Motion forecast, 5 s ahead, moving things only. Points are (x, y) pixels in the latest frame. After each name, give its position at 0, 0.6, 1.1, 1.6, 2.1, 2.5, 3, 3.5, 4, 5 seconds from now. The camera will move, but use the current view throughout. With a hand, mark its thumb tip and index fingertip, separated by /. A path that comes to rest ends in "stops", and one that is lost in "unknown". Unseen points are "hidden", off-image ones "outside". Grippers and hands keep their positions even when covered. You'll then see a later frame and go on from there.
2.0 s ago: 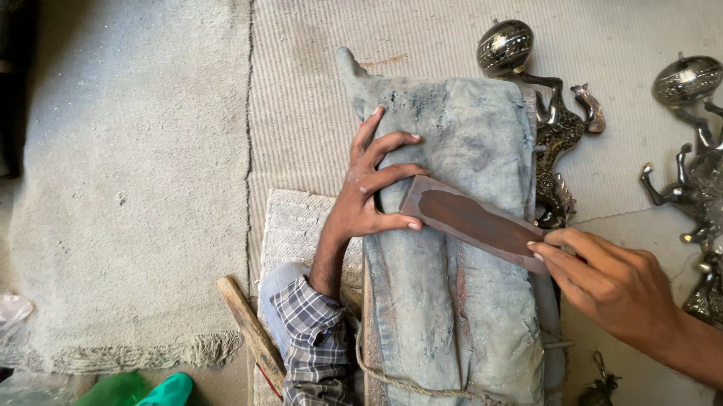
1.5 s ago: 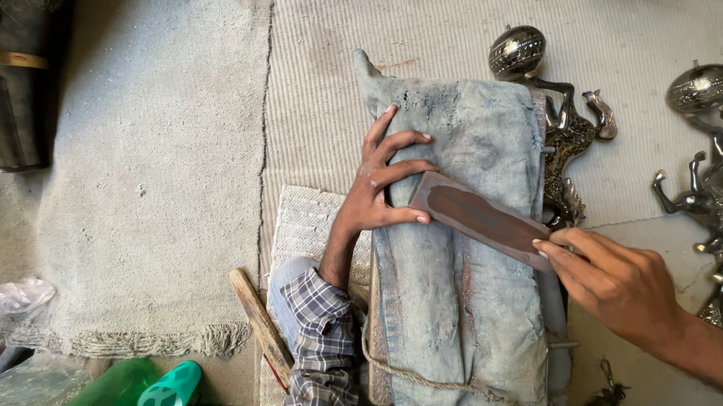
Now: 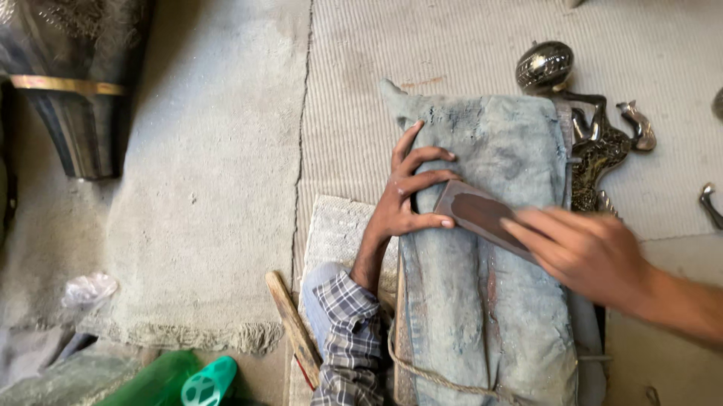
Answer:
right hand: (545, 241)/(520, 224) (561, 250)/(524, 227) (576, 267)/(539, 238) (565, 260)/(532, 233) (515, 225)/(495, 212) (516, 230)/(496, 218) (509, 228)/(488, 212) (547, 239)/(517, 222) (568, 264)/(541, 242) (536, 233)/(507, 217)

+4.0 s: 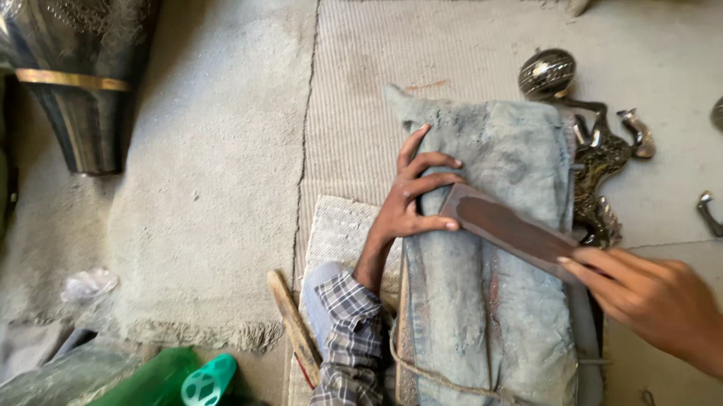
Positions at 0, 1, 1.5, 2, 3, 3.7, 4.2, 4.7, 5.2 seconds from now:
right hand: (569, 269)/(542, 247) (537, 238)/(509, 221) (510, 225)/(488, 213) (527, 225)/(500, 213) (572, 264)/(536, 235) (527, 227)/(496, 208) (570, 265)/(539, 235) (571, 266)/(544, 241) (542, 240)/(511, 216)

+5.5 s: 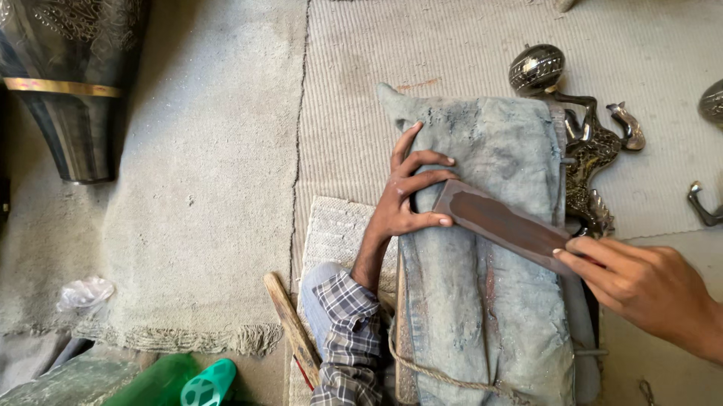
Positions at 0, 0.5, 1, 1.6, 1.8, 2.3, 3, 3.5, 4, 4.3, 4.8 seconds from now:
right hand: (573, 263)/(538, 239) (555, 253)/(526, 229) (502, 215)/(481, 205) (563, 253)/(526, 229) (534, 236)/(505, 214) (499, 207)/(477, 199) (550, 250)/(518, 229) (512, 219)/(487, 207) (515, 216)/(489, 201) (523, 222)/(495, 205) (519, 222)/(497, 209)

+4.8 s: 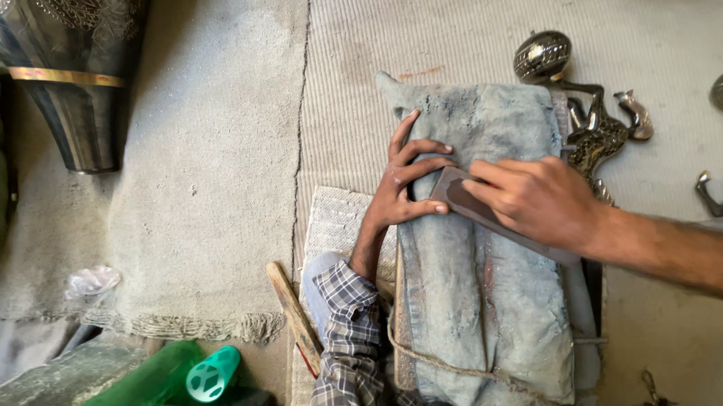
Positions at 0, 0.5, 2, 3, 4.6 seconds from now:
small metal engraving chisel with red grip: hidden (561, 233) (534, 302) (528, 296) (561, 293)
left hand: (450, 215)/(450, 166) (447, 213)/(444, 151) (527, 292)/(541, 271) (525, 284)/(532, 262) outside
right hand: (519, 213)/(497, 200) (565, 255)/(549, 231) (553, 284)/(530, 267) (538, 263)/(521, 261) (579, 270)/(565, 268)

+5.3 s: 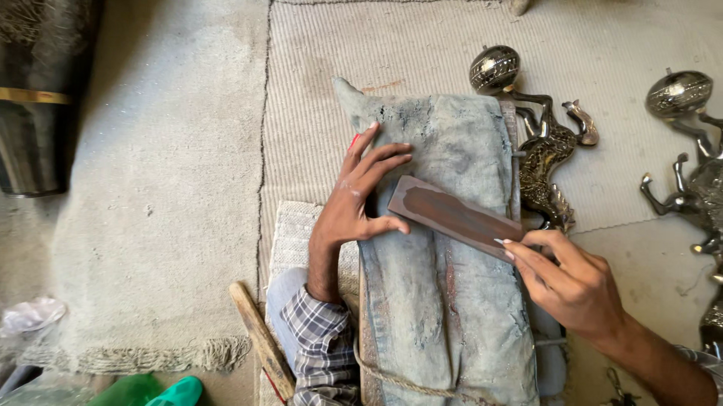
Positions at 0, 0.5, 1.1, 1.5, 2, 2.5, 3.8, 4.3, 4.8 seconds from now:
left hand: (412, 237)/(408, 164) (420, 234)/(417, 183) stops
right hand: (516, 259)/(511, 240) (529, 265)/(518, 249) (554, 275)/(536, 256) (517, 255)/(495, 233) (522, 261)/(496, 238) (514, 251)/(486, 228) (500, 235)/(476, 222) (473, 229)/(454, 215) (480, 232)/(460, 219)

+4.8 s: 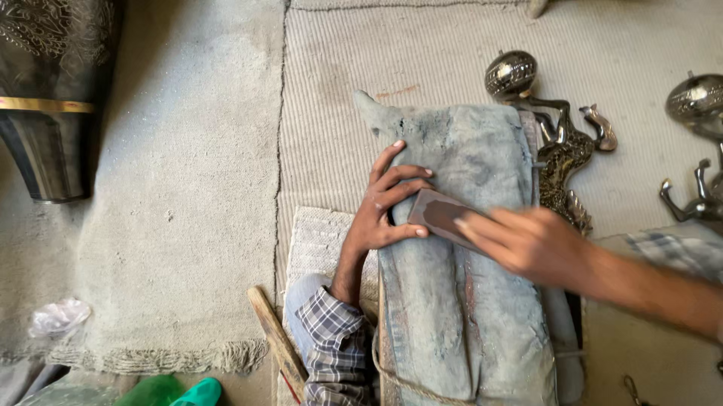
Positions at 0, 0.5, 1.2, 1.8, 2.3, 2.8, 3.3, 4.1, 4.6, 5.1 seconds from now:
right hand: (496, 240)/(476, 227) (541, 258)/(509, 242) (496, 237)/(475, 222) (556, 265)/(524, 247) (524, 246)/(493, 234) (477, 224)/(464, 216) (499, 234)/(479, 222) (482, 224)/(469, 218) (511, 238)/(483, 222) (547, 257)/(512, 245)

